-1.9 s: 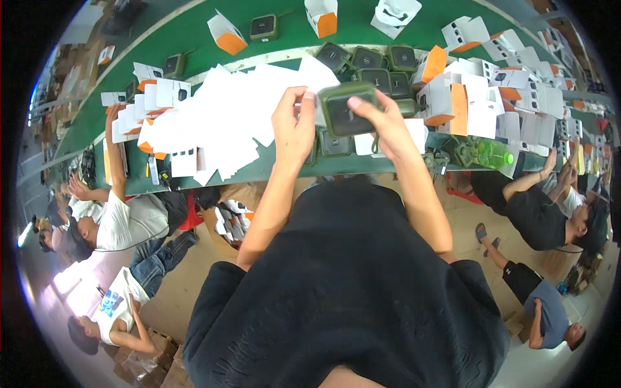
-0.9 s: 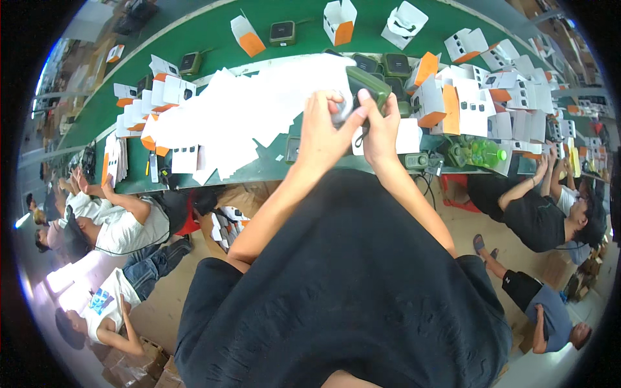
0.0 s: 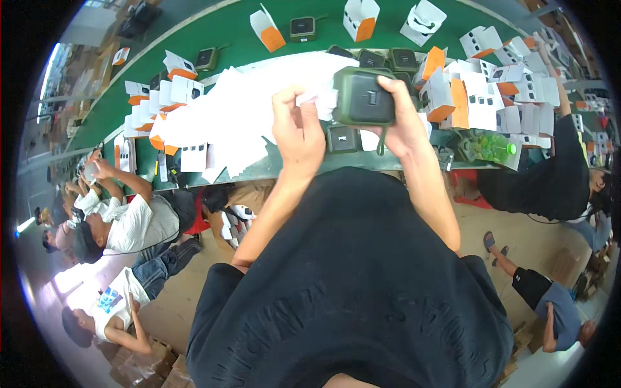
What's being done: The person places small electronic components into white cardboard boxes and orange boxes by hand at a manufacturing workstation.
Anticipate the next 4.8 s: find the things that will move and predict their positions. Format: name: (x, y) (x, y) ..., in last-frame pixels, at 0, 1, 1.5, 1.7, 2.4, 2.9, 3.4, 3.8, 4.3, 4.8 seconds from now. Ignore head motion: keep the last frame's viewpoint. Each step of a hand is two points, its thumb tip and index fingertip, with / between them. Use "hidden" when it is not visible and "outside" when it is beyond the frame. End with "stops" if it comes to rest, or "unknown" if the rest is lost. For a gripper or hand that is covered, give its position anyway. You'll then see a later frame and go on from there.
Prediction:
olive green portable speaker: (364, 97) (363, 105) (372, 92) (332, 100) hidden hidden hidden hidden hidden hidden
olive green portable speaker: (303, 29) (303, 29) (303, 29) (303, 29) (303, 29) (303, 29) (303, 29) (335, 3) (344, 10) (354, 69)
white foam pouch: (319, 92) (324, 90) (332, 100) (336, 79) (371, 81) (413, 16) (397, 31) (409, 27) (432, 21) (432, 21)
white foam pouch: hidden hidden hidden hidden hidden hidden hidden (281, 95) (283, 82) (319, 121)
white and orange cardboard box: (361, 19) (361, 19) (361, 19) (361, 19) (361, 19) (402, 26) (400, 21) (435, 25) stops
left hand: (316, 100)/(317, 95) (329, 110)/(321, 120) (370, 131)/(358, 125) (349, 102)/(333, 97) (412, 89)/(395, 90) (397, 13)/(393, 8) (389, 19)/(386, 17) (291, 99)/(277, 105) (297, 89)/(294, 86) (295, 105)/(308, 107)
right hand: (383, 78)/(363, 85) (359, 100)/(361, 90) (361, 97)/(363, 81) (356, 94)/(353, 81) (385, 103)/(401, 66) (413, 13)/(433, 6) (400, 28)/(399, 20) (386, 34)/(367, 19) (390, 43)/(395, 36) (386, 88)/(385, 74)

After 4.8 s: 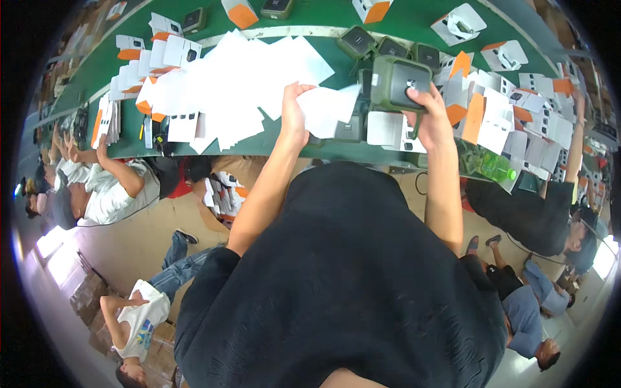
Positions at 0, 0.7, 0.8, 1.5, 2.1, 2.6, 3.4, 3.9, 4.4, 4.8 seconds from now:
olive green portable speaker: (401, 84) (383, 124) (396, 118) (370, 119) (385, 108) (395, 98) (386, 92) (371, 117) (382, 102) hidden
white foam pouch: (327, 108) (351, 111) (351, 112) (345, 88) (361, 89) (365, 76) (352, 83) (348, 97) (373, 106) (477, 61)
left hand: (304, 87)/(317, 91) (345, 105)/(351, 104) (335, 103)/(341, 100) (341, 111)/(344, 106) (357, 120)/(357, 114) (340, 96)/(350, 102) (366, 104)/(363, 105) (369, 119)/(341, 128) (376, 94)/(367, 99) (445, 40)/(437, 50)
right hand: (410, 91)/(408, 73) (392, 137)/(384, 111) (408, 130)/(396, 107) (389, 112)/(371, 97) (378, 102)/(393, 91) (404, 90)/(404, 84) (368, 97)/(397, 84) (381, 92)/(375, 90) (386, 126)/(390, 92) (464, 73)/(492, 55)

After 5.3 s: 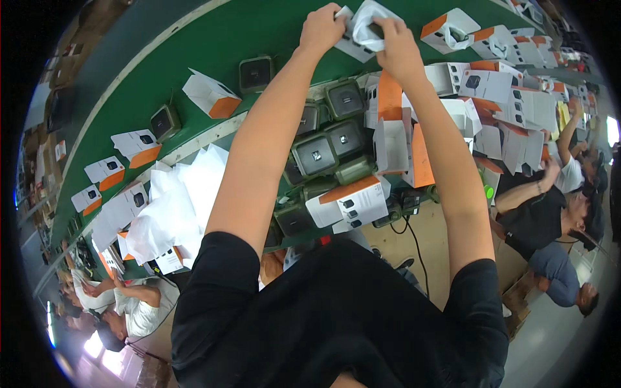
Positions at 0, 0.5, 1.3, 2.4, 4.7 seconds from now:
olive green portable speaker: (256, 74) (256, 74) (299, 166) (278, 229) hidden
white foam pouch: (371, 26) (380, 30) (394, 36) stops
white foam pouch: hidden hidden (206, 221) (235, 276) (294, 56)
white and orange cardboard box: (359, 37) (382, 33) stops
white and orange cardboard box: (212, 95) (212, 95) (212, 95) (212, 95) (324, 43)
left hand: (343, 17)/(340, 15) (289, 135)/(291, 129) (229, 188)/(227, 185) (259, 226)/(253, 223) (282, 47)/(279, 46)
right hand: (378, 44)/(382, 18) (295, 55)/(283, 31) (320, 160)/(326, 120) (285, 204)/(287, 190) (315, 66)/(302, 43)

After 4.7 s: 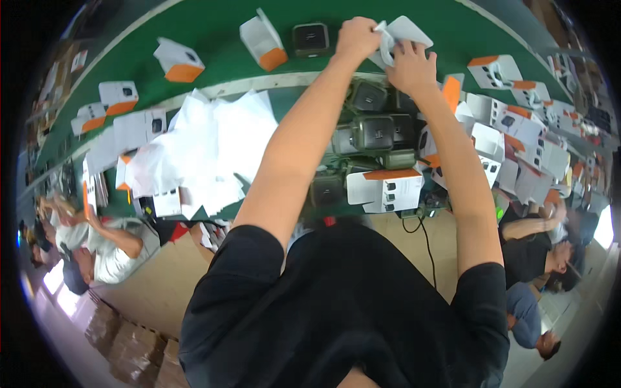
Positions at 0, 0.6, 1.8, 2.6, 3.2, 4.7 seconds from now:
olive green portable speaker: (311, 40) (330, 42) (347, 175) (355, 169) (347, 170) (339, 174)
white foam pouch: (390, 43) hidden (461, 191) stops
white foam pouch: hidden (256, 123) (307, 149) (315, 171) (311, 147) (336, 152)
white and orange cardboard box: (400, 44) (486, 70) stops
left hand: (374, 30)/(368, 29) (266, 135)/(262, 135) (300, 166)/(300, 161) (328, 191)/(324, 182) (304, 176)/(308, 174) (339, 188)/(324, 158)
right hand: (396, 59)/(395, 35) (335, 54)/(327, 27) (361, 187)/(354, 159) (343, 178)/(359, 150) (343, 172)/(350, 150) (354, 159)/(353, 160)

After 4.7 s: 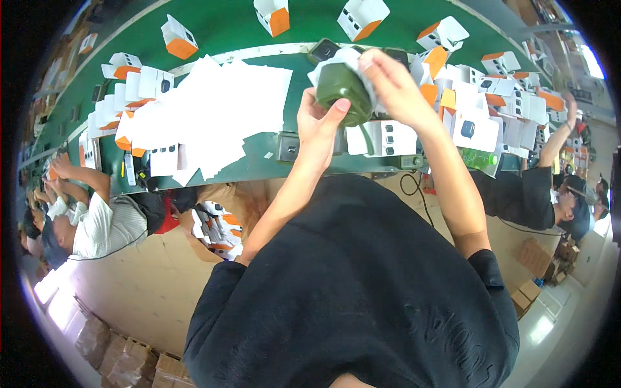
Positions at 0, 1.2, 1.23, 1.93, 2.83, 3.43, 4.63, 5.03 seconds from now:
white foam pouch: (342, 68) (352, 75) (357, 74) (356, 84) (384, 25) (403, 28) (410, 33) (404, 36)
white and orange cardboard box: (363, 17) (363, 17) (363, 17) (363, 17) (392, 28) (399, 38) (403, 41) (411, 35)
left hand: (345, 98)/(329, 86) (337, 81)/(345, 81) (343, 86)/(349, 82) (363, 85)/(359, 92) (387, 11)/(383, 11) (394, 13)/(390, 13) (397, 15)/(393, 18) (393, 11)/(389, 15)
right hand: (358, 66)/(356, 75) (344, 73)/(338, 55) (347, 83)/(340, 62) (356, 110)/(371, 77) (405, 34)/(403, 12) (406, 36)/(418, 18) (416, 40)/(411, 20) (406, 42)/(407, 28)

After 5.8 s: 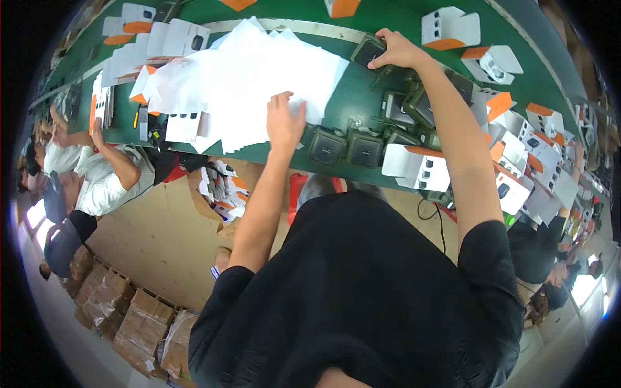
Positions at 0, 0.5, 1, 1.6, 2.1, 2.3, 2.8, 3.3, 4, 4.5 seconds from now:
olive green portable speaker: (370, 52) (429, 106) (424, 149) (383, 147) (404, 161) (418, 186) (396, 169) (380, 174) (375, 138) (382, 133)
white foam pouch: (306, 85) (318, 75) (334, 81) (351, 124) (360, 142) (364, 148) (353, 151) (346, 158) (357, 130) (359, 121)
left hand: (302, 102)/(290, 93) (330, 96)/(333, 91) (334, 94)/(330, 91) (345, 146)/(339, 145) (355, 135)/(345, 140) (362, 141)/(353, 145) (366, 171)/(363, 169) (349, 140)/(348, 135) (375, 143)/(364, 125) (373, 130)/(378, 116)
right hand: (371, 64)/(378, 35) (429, 118)/(458, 87) (440, 151)/(437, 129) (399, 140)/(395, 122) (427, 159)/(429, 127) (442, 187)/(437, 142) (397, 165)/(427, 139) (363, 179)/(398, 147) (391, 135)/(393, 115) (399, 123)/(399, 124)

